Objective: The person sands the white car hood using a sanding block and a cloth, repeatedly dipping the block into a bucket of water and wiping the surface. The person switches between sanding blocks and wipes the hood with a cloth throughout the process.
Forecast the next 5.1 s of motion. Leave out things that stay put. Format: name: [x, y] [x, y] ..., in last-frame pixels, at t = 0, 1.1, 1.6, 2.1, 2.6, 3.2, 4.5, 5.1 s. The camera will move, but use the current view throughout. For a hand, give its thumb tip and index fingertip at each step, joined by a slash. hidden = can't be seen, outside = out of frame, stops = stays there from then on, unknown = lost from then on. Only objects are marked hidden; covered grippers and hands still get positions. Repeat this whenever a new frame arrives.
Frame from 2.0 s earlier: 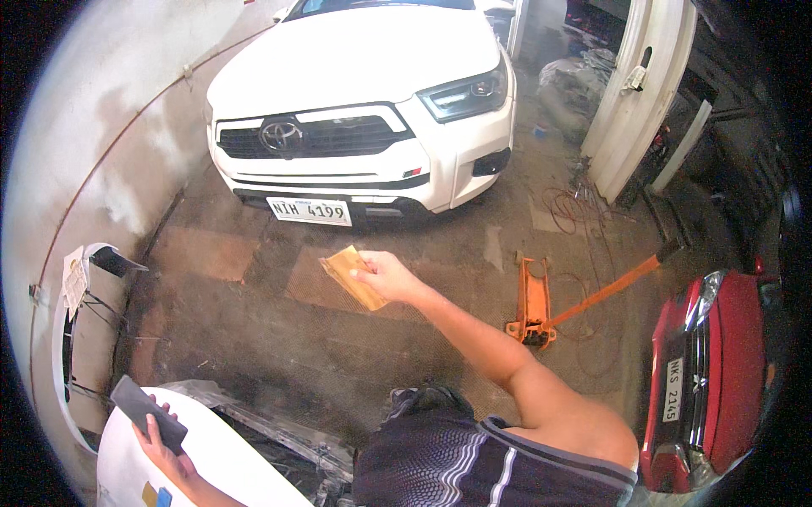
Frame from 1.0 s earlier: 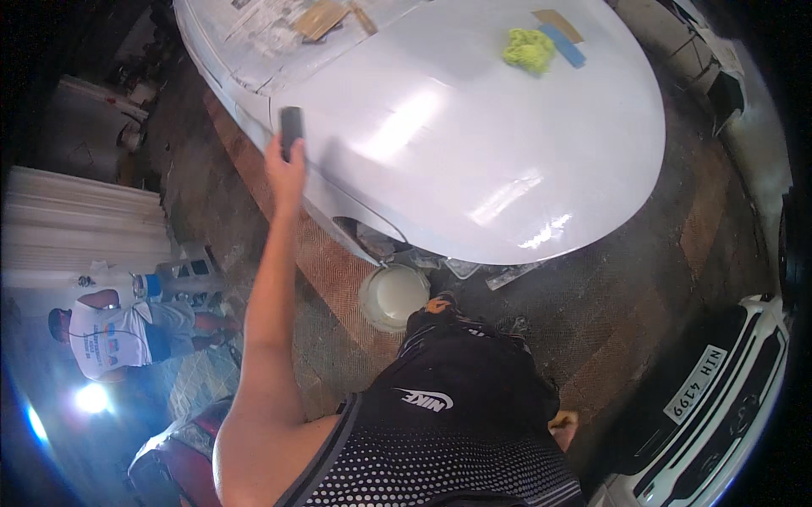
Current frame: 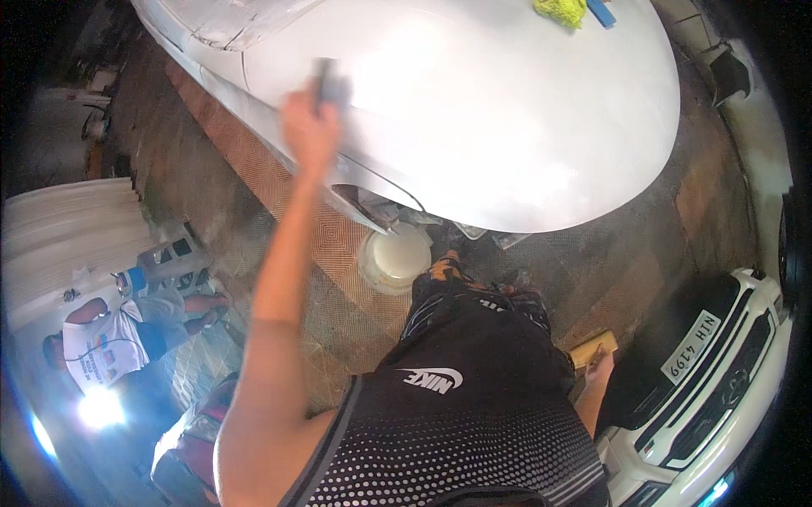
black sanding block: [325, 86] [381, 125] [610, 232] [484, 213] [499, 188] [430, 176] [416, 166] [393, 221]
tan-backed sandpaper sheet: [593, 350] [608, 319] [623, 324] [624, 240] [515, 167] [447, 164] [420, 163] [393, 221]
left hand: [333, 113]/[324, 89] [394, 148]/[376, 126] [591, 245]/[596, 226] [496, 214]/[482, 202] [511, 207]/[490, 167] [449, 201]/[412, 157] [421, 191]/[384, 156] [424, 226]/[376, 202]
right hand: [601, 339]/[599, 334] [613, 315]/[612, 312] [629, 320]/[628, 316] [636, 238]/[632, 228] [522, 173]/[506, 164] [457, 178]/[445, 176] [425, 173]/[428, 174] [493, 205]/[451, 176]

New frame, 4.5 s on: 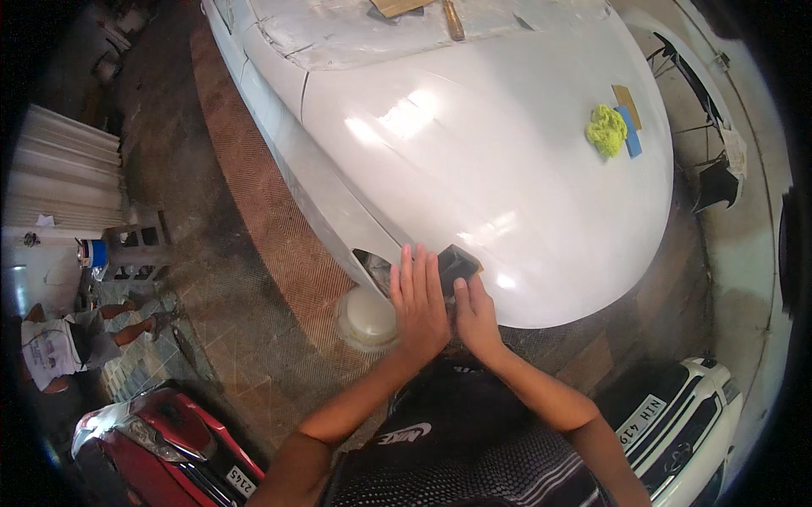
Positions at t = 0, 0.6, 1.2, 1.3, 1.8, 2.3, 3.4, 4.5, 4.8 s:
black sanding block: [453, 269] [420, 317] [398, 355] [408, 351] [379, 314] [379, 315] [394, 134] [518, 200] [477, 180]
tan-backed sandpaper sheet: [457, 267] [420, 317] [398, 355] [408, 351] [379, 314] [379, 315] [396, 127] [519, 196] [478, 177]
left hand: [450, 293]/[429, 254] [445, 325]/[408, 295] [403, 365]/[387, 343] [413, 366]/[395, 341] [368, 310]/[360, 310] [367, 308]/[365, 307] [409, 130]/[392, 118] [512, 192]/[503, 179] [474, 177]/[455, 165]
right hand: [460, 279]/[457, 276] [547, 353]/[531, 332] [454, 386]/[439, 358] [428, 372]/[423, 345] [480, 354]/[478, 348] [562, 362]/[559, 352] [565, 174]/[579, 133] [561, 125]/[576, 99] [559, 124]/[573, 100]

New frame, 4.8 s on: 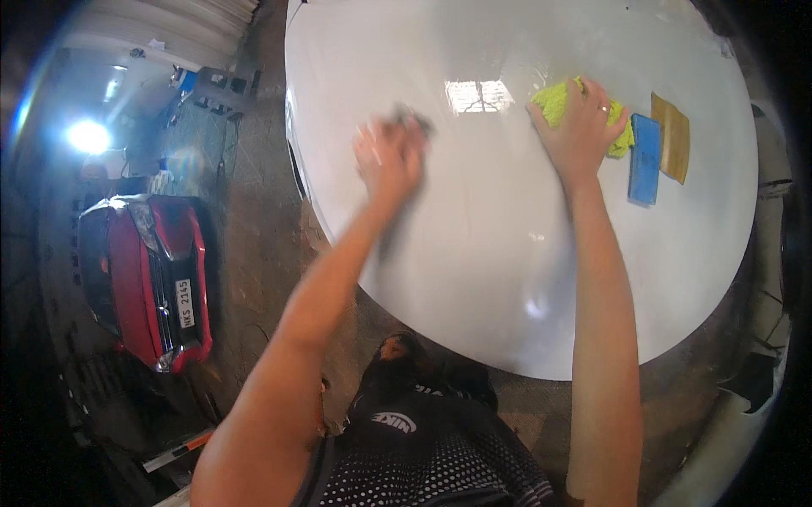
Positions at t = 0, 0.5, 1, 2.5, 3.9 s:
black sanding block: [406, 128] [359, 96] [411, 150] [400, 129] [406, 129]
tan-backed sandpaper sheet: [409, 125] [362, 92] [414, 148] [402, 127] [408, 127]
left hand: [398, 122]/[387, 105] [383, 105]/[375, 89] [407, 154]/[404, 128] [403, 135]/[398, 112] [389, 111]/[382, 98]

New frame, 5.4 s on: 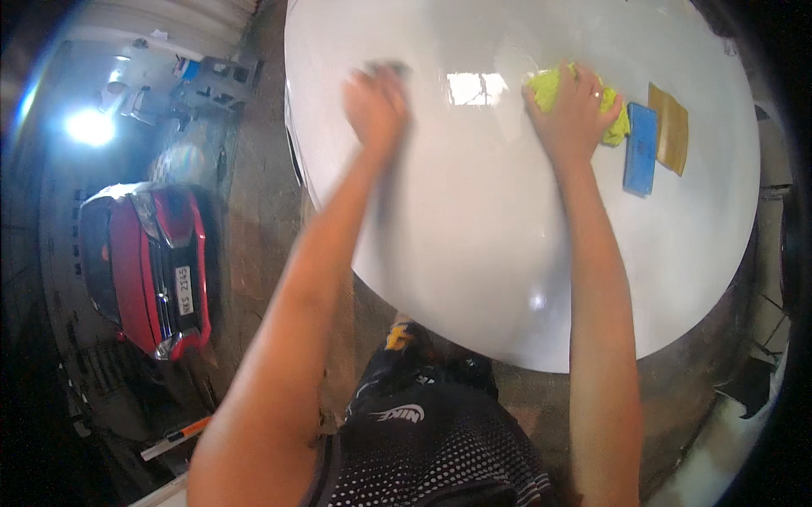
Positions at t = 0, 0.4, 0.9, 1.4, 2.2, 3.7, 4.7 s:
black sanding block: [384, 76] [427, 65] [467, 163] [364, 72] [339, 92] [333, 44] [444, 52]
tan-backed sandpaper sheet: [387, 74] [429, 63] [471, 161] [367, 69] [340, 89] [335, 42] [447, 50]
left hand: [408, 94]/[400, 86] [445, 93]/[440, 75] [430, 103]/[416, 81] [377, 88]/[369, 68] [363, 103]/[352, 87] [359, 53]/[344, 43] [440, 51]/[433, 45]
right hand: [531, 89]/[563, 70] [531, 89]/[562, 69] [541, 90]/[574, 72] [535, 88]/[568, 68] [536, 87]/[569, 65] [530, 91]/[564, 72] [552, 96]/[584, 79]

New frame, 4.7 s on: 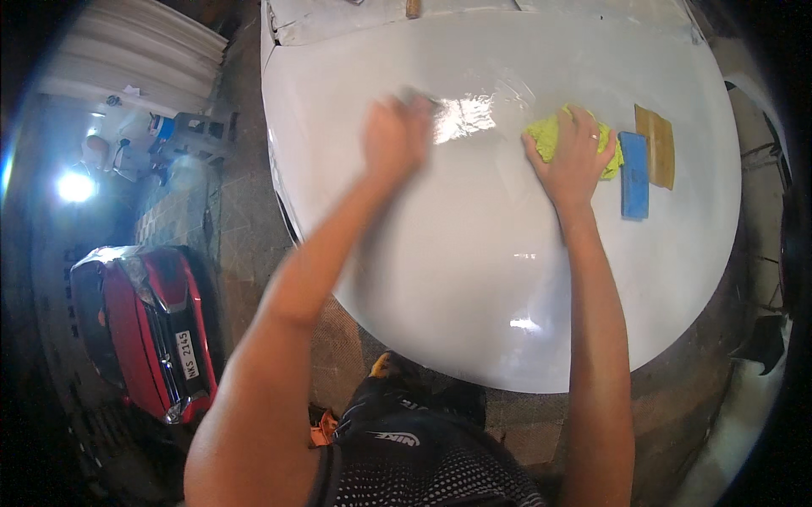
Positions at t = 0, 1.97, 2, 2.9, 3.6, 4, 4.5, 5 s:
black sanding block: [414, 105] [353, 93] [328, 87] [344, 149] [309, 126] [297, 142] [401, 225] [391, 274]
tan-backed sandpaper sheet: [416, 103] [355, 90] [331, 85] [347, 146] [310, 123] [298, 139] [403, 222] [392, 271]
left hand: [409, 105]/[401, 99] [436, 172]/[428, 163] [434, 171]/[425, 163] [380, 164]/[371, 160] [350, 144]/[343, 148] [331, 156]/[320, 153] [390, 223]/[378, 206] [400, 273]/[385, 253]
right hand: [528, 135]/[557, 111] [517, 128]/[549, 104] [513, 127]/[544, 102] [506, 124]/[537, 93] [507, 128]/[537, 99] [506, 129]/[537, 101] [521, 124]/[552, 95] [523, 122]/[555, 93]

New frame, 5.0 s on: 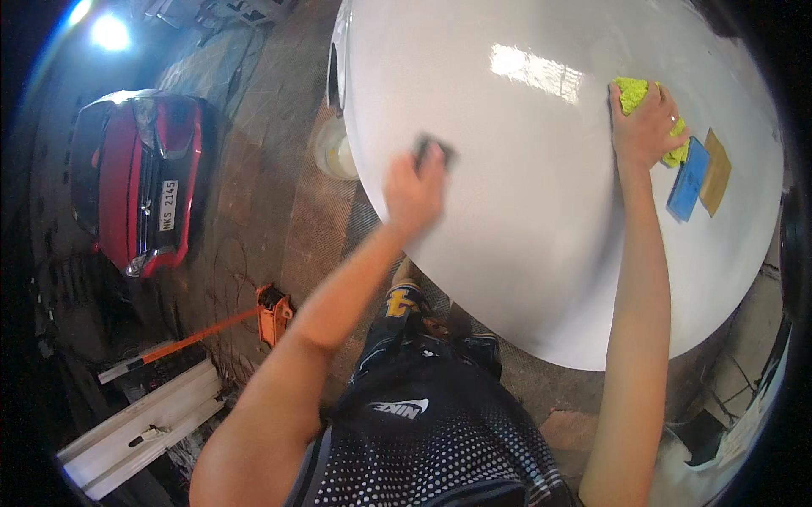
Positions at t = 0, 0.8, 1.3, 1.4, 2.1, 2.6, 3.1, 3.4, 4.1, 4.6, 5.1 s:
black sanding block: [430, 156] [477, 80] [535, 133] [525, 158] [493, 21] outside [494, 198] outside outside [474, 307] [395, 271]
tan-backed sandpaper sheet: [433, 153] [480, 79] [542, 136] [535, 162] [499, 314] [455, 408] [487, 391] [428, 416] [400, 414] [452, 333] [419, 297]
left hand: [440, 159]/[434, 132] [470, 86]/[463, 66] [532, 153]/[538, 112] [516, 181]/[531, 135] [473, 36]/[477, 23] outside [460, 188]/[487, 173] outside outside [444, 306]/[475, 291] [386, 291]/[401, 258]
right hand: [613, 85]/[651, 80] [608, 90]/[643, 85] [549, 150]/[562, 145] [535, 169]/[536, 165] [510, 323]/[531, 325] [462, 421]/[469, 409] [485, 410]/[492, 399] [429, 431]/[436, 420] [403, 424]/[411, 416] [456, 344]/[470, 333] [427, 300]/[428, 277]

